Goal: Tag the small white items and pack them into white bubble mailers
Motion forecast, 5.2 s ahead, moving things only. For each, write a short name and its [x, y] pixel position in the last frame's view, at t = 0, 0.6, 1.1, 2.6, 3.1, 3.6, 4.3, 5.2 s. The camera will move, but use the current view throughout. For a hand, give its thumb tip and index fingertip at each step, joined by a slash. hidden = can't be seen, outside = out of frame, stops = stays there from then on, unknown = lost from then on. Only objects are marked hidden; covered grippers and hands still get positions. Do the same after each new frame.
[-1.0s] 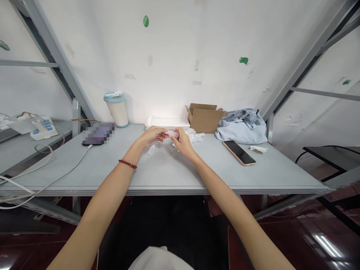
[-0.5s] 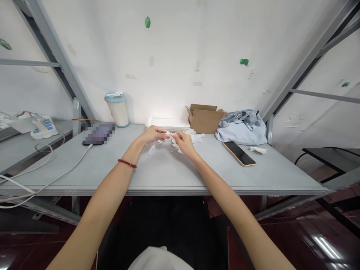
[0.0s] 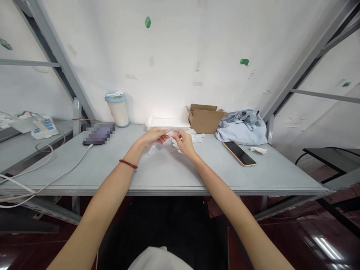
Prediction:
small white item: [172, 134] [172, 135] [171, 134] [187, 132] hidden hidden hidden hidden
small white items with string tags: [152, 150] [152, 150] [152, 150] [152, 150] [154, 151] [157, 151] [166, 134] [169, 135]
left hand: [173, 130]/[169, 138] [173, 130]/[170, 135] [173, 129]/[167, 137] [161, 143]/[160, 143] [158, 132]/[152, 136] [160, 130]/[158, 133] [166, 128]/[164, 131] [170, 133]/[169, 135]
right hand: [172, 134]/[171, 133] [173, 131]/[173, 136] [171, 135]/[170, 135] [184, 131]/[190, 125] [149, 155]/[148, 145] [158, 151]/[156, 150] [168, 141]/[169, 140] [170, 138]/[175, 137]

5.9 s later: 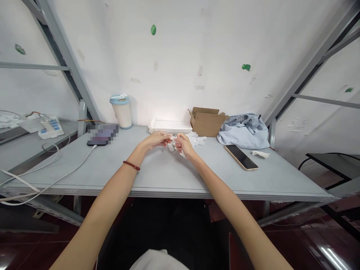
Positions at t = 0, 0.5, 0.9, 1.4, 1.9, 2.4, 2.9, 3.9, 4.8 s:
right hand: [174, 139]/[180, 138] [176, 138]/[182, 138] [175, 139]/[180, 138] [175, 138]/[181, 138] [173, 135]/[179, 137] [175, 132]/[180, 137] [173, 136]/[176, 139] [176, 133]/[176, 134] [177, 131]/[185, 139]

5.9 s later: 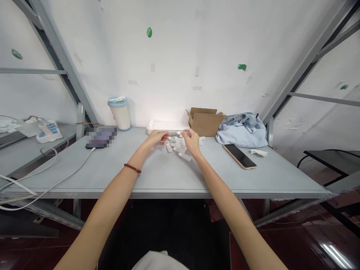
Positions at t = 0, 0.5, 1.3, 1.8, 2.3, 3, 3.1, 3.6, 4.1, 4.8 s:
small white items with string tags: [178, 133] [178, 135] [176, 136] [175, 136] [174, 138] [174, 139] [174, 138] [173, 137] [173, 138] [158, 140]
left hand: [170, 132]/[170, 136] [172, 134]/[170, 138] [173, 135]/[170, 138] [173, 135]/[170, 138] [174, 135]/[170, 139] [173, 137]/[170, 140] [173, 135]/[171, 139] [172, 133]/[170, 136] [173, 136]/[170, 138] [155, 133]/[154, 135]
right hand: [182, 131]/[181, 133] [182, 133]/[181, 134] [180, 135]/[179, 136] [178, 134]/[177, 135] [177, 137]/[175, 137] [177, 138]/[174, 137] [177, 137]/[174, 136] [177, 136]/[175, 134] [177, 138]/[174, 137] [166, 149]/[166, 144]

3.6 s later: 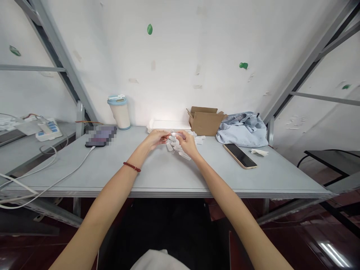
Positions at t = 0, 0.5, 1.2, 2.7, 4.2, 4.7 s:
small white items with string tags: [174, 137] [174, 137] [158, 139] [175, 135] stops
left hand: [172, 132]/[171, 135] [173, 135]/[171, 137] [155, 132]/[154, 134] [169, 129]/[167, 134] [173, 133]/[171, 134] [173, 133]/[172, 134]
right hand: [177, 135]/[175, 134] [177, 137]/[175, 136] [167, 148]/[166, 143] [181, 129]/[180, 130] [181, 129]/[180, 132] [182, 130]/[181, 133]

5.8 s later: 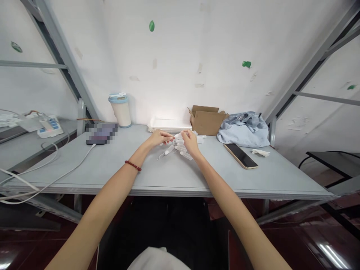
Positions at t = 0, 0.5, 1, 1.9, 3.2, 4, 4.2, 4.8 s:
small white items with string tags: [178, 137] [177, 138] [178, 137] [175, 137] [168, 134] [173, 134] stops
left hand: [175, 139]/[174, 139] [176, 139]/[174, 140] [175, 136]/[174, 136] [174, 135]/[172, 137] [170, 136]/[168, 138] [167, 127]/[165, 129] [169, 129]/[167, 130] [171, 132]/[169, 133]

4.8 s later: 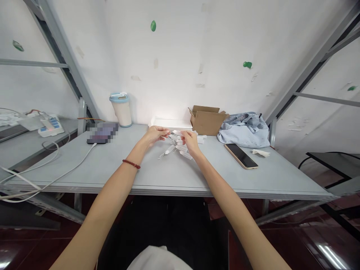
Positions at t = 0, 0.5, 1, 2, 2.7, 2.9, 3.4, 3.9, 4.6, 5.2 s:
small white items with string tags: [176, 134] [176, 134] [175, 135] [175, 139] [175, 137] [175, 138] [175, 138] [160, 138] [161, 139] [164, 140]
small white item with string: [169, 150] [169, 150] [169, 150] [169, 150] [169, 150] [169, 150] [169, 150] [168, 151] [165, 150] [172, 140]
left hand: [172, 132]/[170, 133] [172, 132]/[169, 132] [172, 132]/[169, 133] [171, 139]/[171, 139] [172, 132]/[169, 136] [175, 135]/[171, 138] [174, 136]/[170, 139] [154, 135]/[151, 136] [163, 138]/[158, 139] [166, 136]/[163, 140]
right hand: [181, 131]/[183, 138] [182, 131]/[183, 138] [181, 131]/[182, 138] [178, 135]/[177, 139] [179, 132]/[179, 138] [179, 131]/[179, 139] [177, 134]/[178, 141] [174, 148]/[166, 143] [172, 151]/[165, 149] [175, 143]/[170, 139]

